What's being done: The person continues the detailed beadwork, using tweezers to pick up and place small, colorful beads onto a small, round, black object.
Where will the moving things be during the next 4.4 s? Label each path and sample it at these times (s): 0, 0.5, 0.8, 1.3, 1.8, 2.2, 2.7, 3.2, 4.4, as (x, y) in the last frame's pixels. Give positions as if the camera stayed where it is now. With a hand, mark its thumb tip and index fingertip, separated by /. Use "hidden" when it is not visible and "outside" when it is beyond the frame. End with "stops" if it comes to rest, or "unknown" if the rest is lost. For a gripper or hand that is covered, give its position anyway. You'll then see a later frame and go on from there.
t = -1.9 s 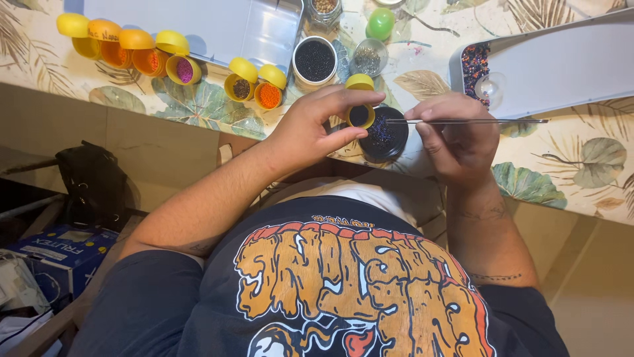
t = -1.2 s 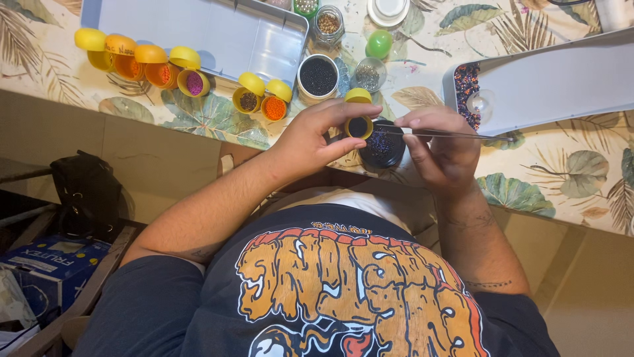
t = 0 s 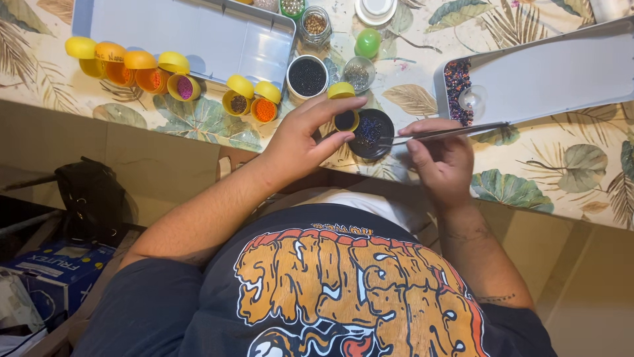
metal tweezers: (443, 134) (423, 141) (424, 142) (423, 143) (432, 137) (422, 140) stops
right hand: (411, 137)/(415, 129) (390, 142)/(398, 138) (391, 140)/(395, 138) (393, 140)/(398, 139) (399, 135)/(404, 133) (394, 138)/(399, 138) stops

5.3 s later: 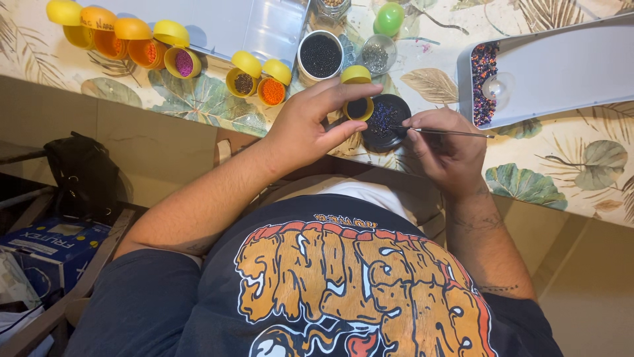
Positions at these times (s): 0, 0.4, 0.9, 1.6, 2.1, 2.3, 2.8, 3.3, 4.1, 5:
metal tweezers: (442, 132) (444, 131) (447, 116) (453, 131) (443, 134) (442, 135) (447, 134) (447, 127) (440, 136) (439, 136)
right hand: (408, 126)/(412, 127) (410, 126)/(413, 127) (394, 114)/(405, 109) (415, 129)/(421, 128) (408, 133)/(413, 131) (408, 133)/(411, 130) (409, 132)/(413, 130) (389, 122)/(402, 113) (405, 130)/(409, 129) (402, 131)/(407, 126)

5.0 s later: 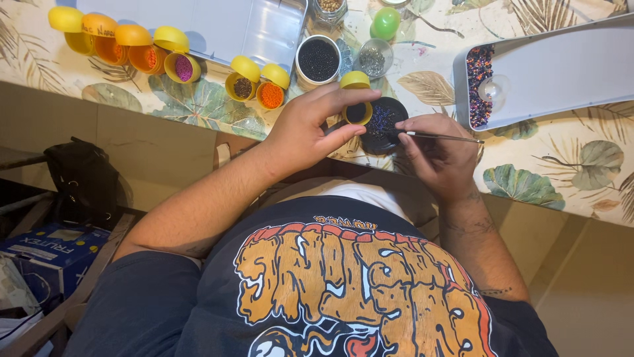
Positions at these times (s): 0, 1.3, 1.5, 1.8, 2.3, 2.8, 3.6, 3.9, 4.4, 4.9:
metal tweezers: (436, 137) (446, 113) (453, 121) (437, 136) (433, 135) (437, 133) (443, 137) (476, 139) (457, 134) (476, 152)
right hand: (399, 132)/(404, 127) (399, 114)/(407, 104) (411, 118)/(419, 113) (400, 133)/(405, 132) (399, 133)/(402, 131) (402, 131)/(407, 128) (397, 128)/(408, 119) (445, 133)/(447, 126) (431, 129)/(434, 122) (445, 138)/(446, 126)

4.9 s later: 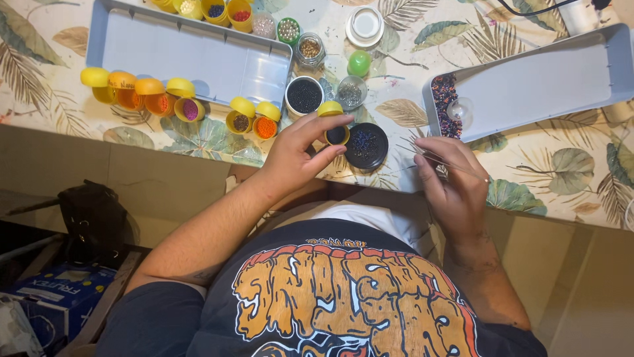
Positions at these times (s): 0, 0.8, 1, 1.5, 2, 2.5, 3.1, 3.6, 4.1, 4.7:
metal tweezers: (446, 164) (425, 149) (421, 149) (418, 147) (417, 146) (419, 143) (424, 146) (416, 147) (422, 143) (421, 139)
right hand: (419, 153)/(417, 142) (397, 141)/(404, 142) (395, 140)/(400, 139) (389, 139)/(395, 138) (388, 139)/(394, 137) (391, 137)/(396, 135) (385, 141)/(394, 139) (380, 141)/(388, 139) (387, 138)/(394, 136) (390, 134)/(395, 133)

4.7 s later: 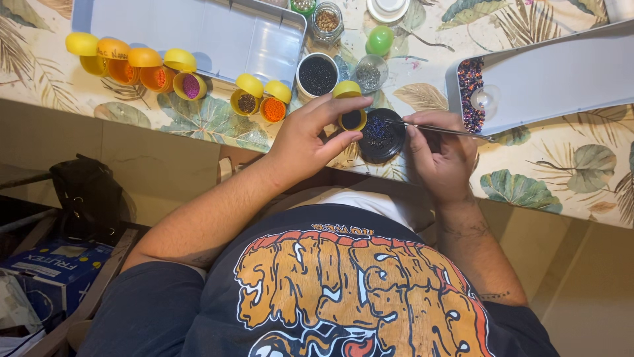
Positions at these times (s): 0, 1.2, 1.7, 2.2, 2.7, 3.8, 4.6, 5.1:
metal tweezers: (443, 130) (443, 137) (444, 131) (441, 130) (442, 132) (453, 138) (440, 143) (442, 142)
right hand: (409, 123)/(415, 123) (403, 130)/(409, 128) (411, 125)/(418, 125) (408, 126)/(413, 125) (411, 126)/(416, 125) (416, 131)/(422, 131) (408, 136)/(413, 137) (410, 134)/(415, 136)

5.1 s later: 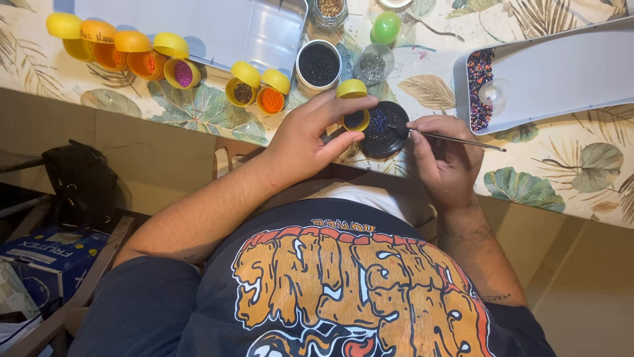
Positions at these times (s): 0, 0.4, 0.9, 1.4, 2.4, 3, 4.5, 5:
right hand: (415, 129)/(419, 130) (400, 132)/(411, 129) (422, 128)/(428, 130) (416, 128)/(420, 129) (409, 125)/(418, 125) (412, 127)/(416, 129) (418, 124)/(422, 125) (414, 122)/(419, 123)

